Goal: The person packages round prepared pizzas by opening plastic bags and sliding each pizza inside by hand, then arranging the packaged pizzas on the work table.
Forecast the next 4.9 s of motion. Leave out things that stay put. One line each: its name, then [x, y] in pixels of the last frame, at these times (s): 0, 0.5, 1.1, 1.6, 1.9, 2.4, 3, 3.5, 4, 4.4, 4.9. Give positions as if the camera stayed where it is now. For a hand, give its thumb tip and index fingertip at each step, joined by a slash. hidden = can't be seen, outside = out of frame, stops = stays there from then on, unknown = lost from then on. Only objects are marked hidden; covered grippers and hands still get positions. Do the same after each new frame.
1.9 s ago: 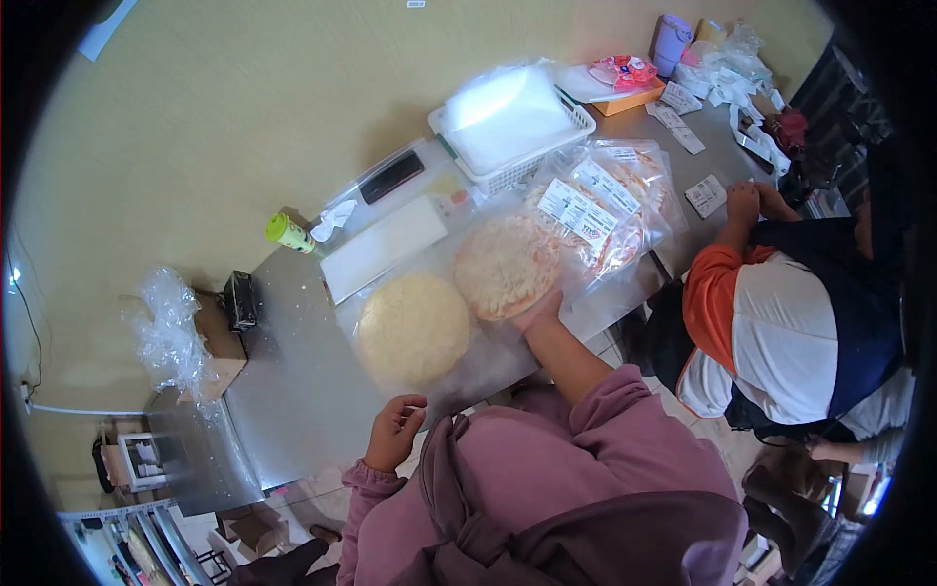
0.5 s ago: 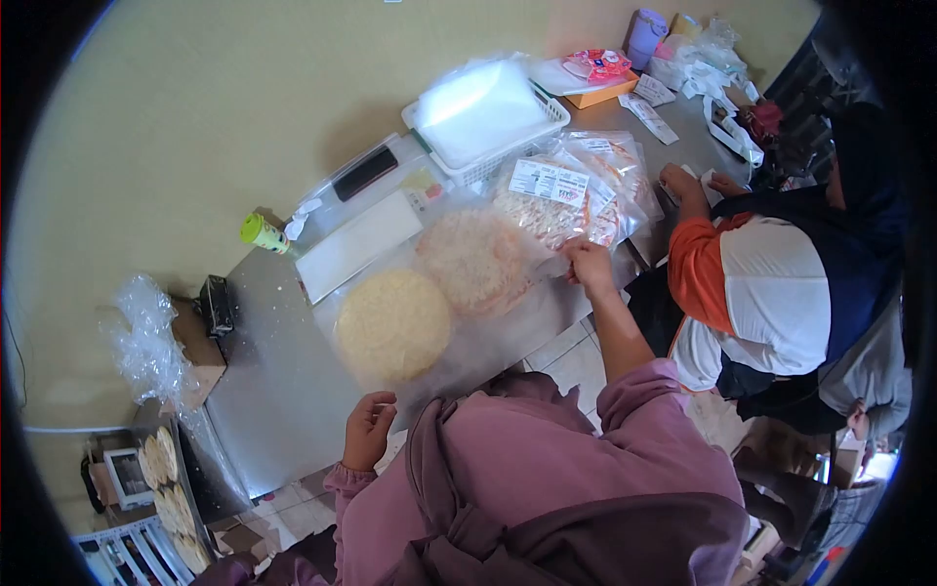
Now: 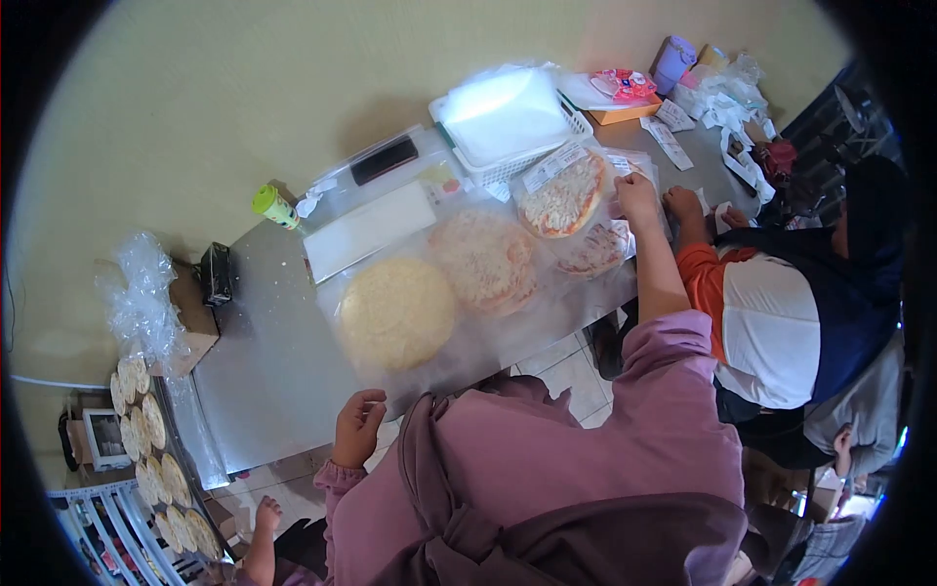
clear plastic bag: hidden hidden hidden hidden hidden [316, 508] [342, 557] outside [332, 566] [318, 520] [318, 493]
left hand: [382, 408]/[382, 397] [375, 402]/[375, 392] [376, 451]/[371, 444] [376, 465]/[372, 459] [357, 470]/[350, 462] [299, 518]/[264, 501] [341, 563]/[351, 546] outside [350, 557]/[350, 565] [331, 526]/[334, 533] [326, 504]/[316, 500]
right hand: [618, 177]/[620, 186] [630, 178]/[639, 175] [499, 134]/[501, 120] [415, 128]/[418, 127] [419, 99]/[420, 103] [320, 494]/[320, 490] [322, 549]/[327, 546] [293, 508]/[289, 499] [338, 580]/[316, 577] [317, 513]/[313, 511] [301, 477]/[300, 469]

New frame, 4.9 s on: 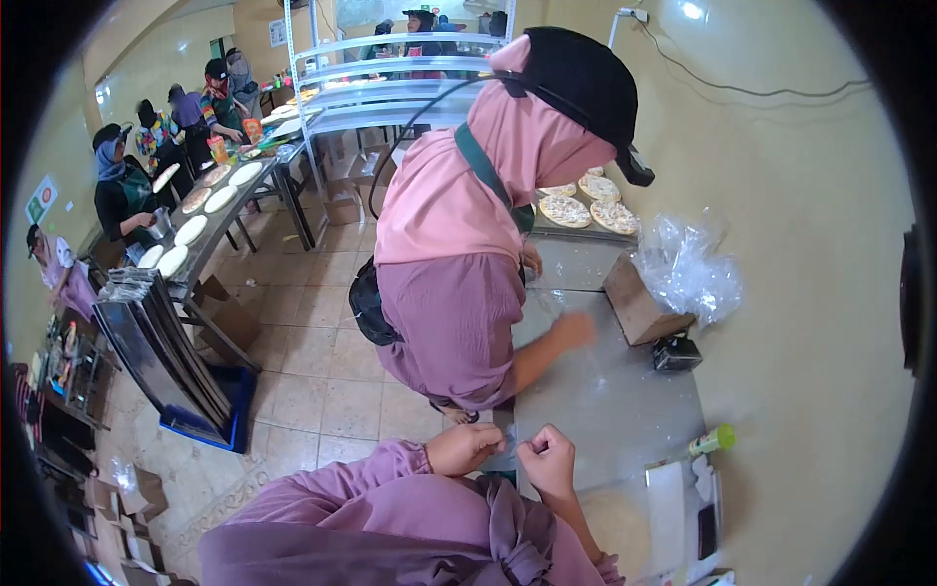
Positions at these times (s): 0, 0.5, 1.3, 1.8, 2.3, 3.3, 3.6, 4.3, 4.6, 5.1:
clear plastic bag: [507, 451] [519, 459] [554, 437] [507, 431] [552, 454] [577, 457] [578, 471] [579, 490] [585, 487] [599, 491]
left hand: [490, 449]/[500, 445] [494, 471]/[514, 463] [459, 403]/[487, 411] [478, 395]/[506, 405] [531, 418]/[556, 421] [561, 426]/[581, 432] [559, 436]/[581, 442] [563, 456]/[588, 461] [566, 458]/[587, 462] [569, 467]/[590, 472]
right hand: [528, 442]/[538, 448] [538, 450]/[551, 456] [580, 466]/[590, 466] outside outside/[560, 585] outside outside outside outside outside

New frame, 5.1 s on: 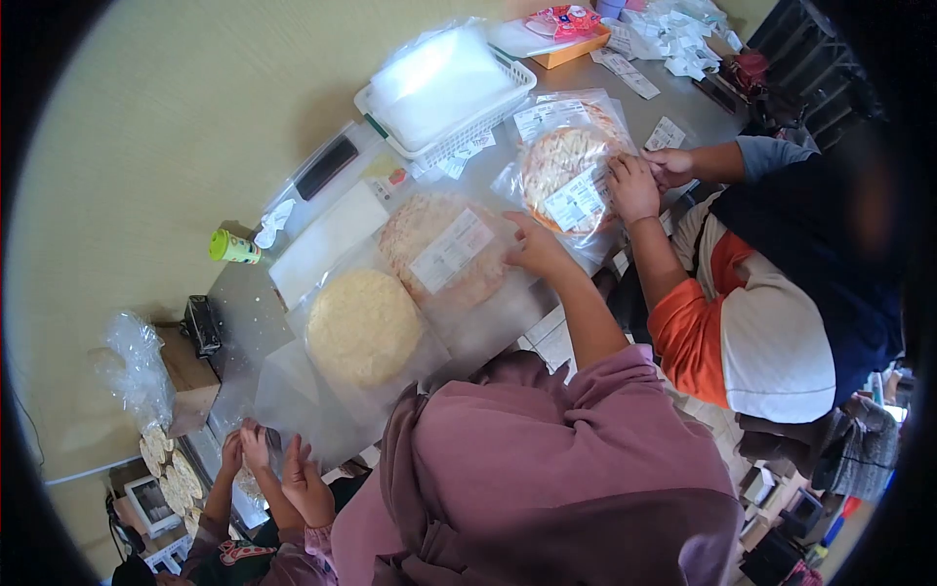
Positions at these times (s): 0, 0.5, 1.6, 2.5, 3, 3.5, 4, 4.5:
bagged cheese pizza: [447, 249] [460, 253] [456, 252] [495, 196] [497, 194] [496, 189] [571, 132] [599, 132]
clear plastic bag: [310, 404] [311, 397] [303, 396] [289, 400] [288, 396] [283, 402] [285, 402] [275, 412]
left hand: [306, 465]/[297, 439] [308, 460]/[301, 434] [308, 457]/[299, 434] [281, 452]/[267, 428] [279, 445]/[269, 421] [281, 444]/[269, 419] [276, 449]/[266, 425] [264, 466]/[251, 440]
right hand: [513, 251]/[507, 224] [539, 266]/[531, 265] [512, 245]/[505, 249] [558, 200]/[536, 192] [563, 206]/[544, 197] [558, 202]/[542, 194] [627, 146]/[608, 134] [670, 127]/[676, 128]

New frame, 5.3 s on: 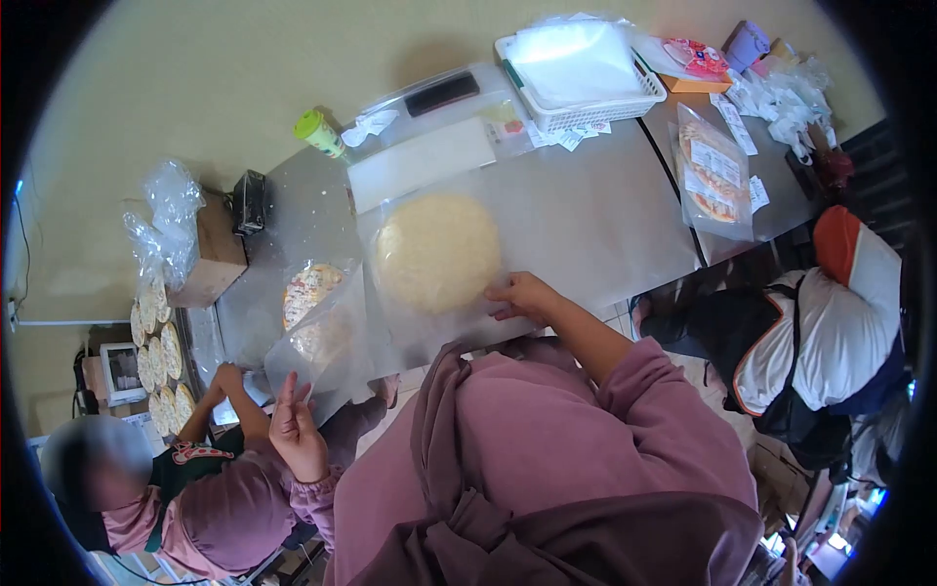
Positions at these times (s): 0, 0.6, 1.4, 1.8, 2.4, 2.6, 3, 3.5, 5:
bag of plain pizza crusts: [436, 252] [454, 239] [627, 177] [665, 178] stops
clear plastic bag: [322, 344] [339, 389] [405, 325] [444, 332] [399, 409] [364, 427] [342, 448] [324, 487] [397, 189]
left hand: [297, 405]/[291, 378] [314, 445]/[308, 422] [392, 371]/[385, 331] [416, 388]/[410, 351] [374, 468]/[359, 438] [363, 494]/[345, 467] [354, 504]/[336, 482] [334, 514]/[317, 491] [405, 226]/[397, 187]
right hand: [486, 293]/[487, 290] [511, 259]/[512, 256] [685, 181]/[679, 187] [716, 198]/[714, 202] [398, 276]/[400, 276] [357, 306]/[361, 304] [324, 307]/[335, 303] [322, 306]/[320, 294] unknown

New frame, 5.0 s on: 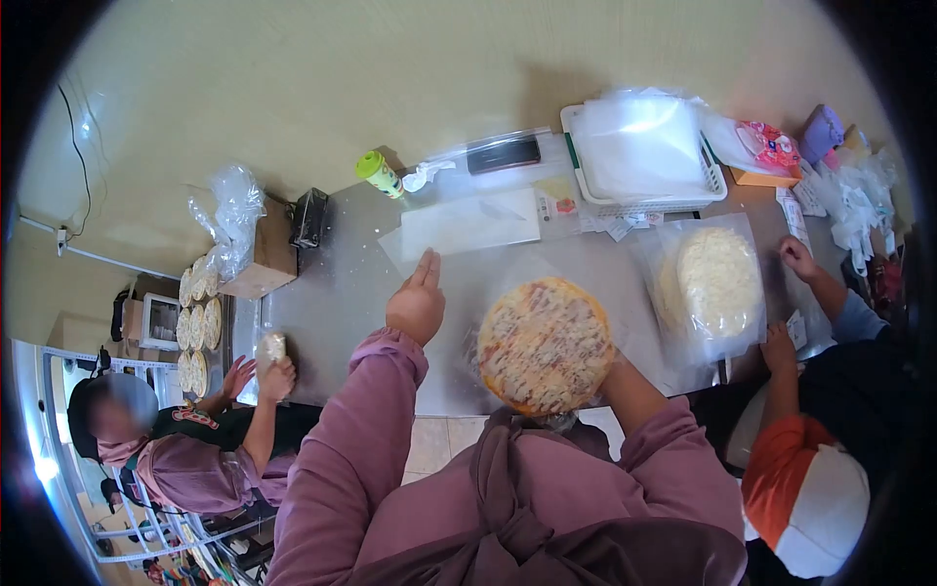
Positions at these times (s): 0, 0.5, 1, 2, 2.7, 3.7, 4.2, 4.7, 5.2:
clear plastic bag: [439, 249] [450, 283] [473, 318] [521, 322] [592, 314] [599, 304] stops
film-wrapped topped pizza: hidden hidden hidden [524, 316] [594, 310] [599, 304] stops
clear plastic bag: hidden hidden hidden hidden hidden [644, 138] [437, 343] [556, 320] [515, 359]
left hand: [435, 293]/[434, 254] [428, 332]/[446, 303] [446, 332]/[445, 321] [521, 388]/[515, 387] [533, 395]/[530, 389] [451, 407]/[452, 401] [443, 344]/[475, 322] [492, 304]/[501, 306] [499, 367]/[488, 359]

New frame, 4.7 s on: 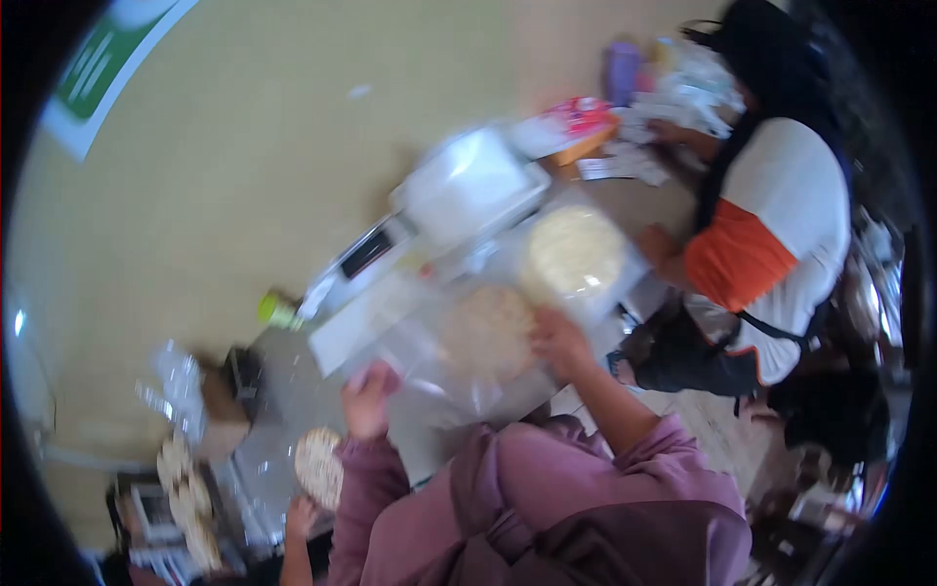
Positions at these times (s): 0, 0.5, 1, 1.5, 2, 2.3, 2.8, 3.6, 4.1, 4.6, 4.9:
clear plastic bag: [439, 359] [406, 397] [396, 475] [382, 548] outside outside [385, 582] [396, 563] [398, 567] [400, 585] outside
film-wrapped topped pizza: [321, 467] [321, 467] [321, 467] [321, 467] [321, 467] [321, 467] [321, 467] [345, 458] [344, 460] [351, 456] [351, 456]
film-wrapped topped pizza: hidden [255, 514] [255, 514] [255, 514] [255, 514] [255, 514] [255, 514] [255, 514] [255, 514] [255, 514] [317, 452]
left hand: [379, 369]/[389, 368] [403, 410]/[393, 409] [374, 499]/[357, 485] [370, 567]/[374, 568] outside outside outside outside/[405, 579] outside outside outside
right hand: [533, 331]/[532, 311] [415, 364]/[411, 362] [399, 447]/[386, 457] [388, 528]/[386, 536] outside outside [360, 440]/[362, 438] [335, 446]/[333, 449] [327, 450]/[323, 443] [342, 449]/[340, 435] [316, 453]/[332, 444]

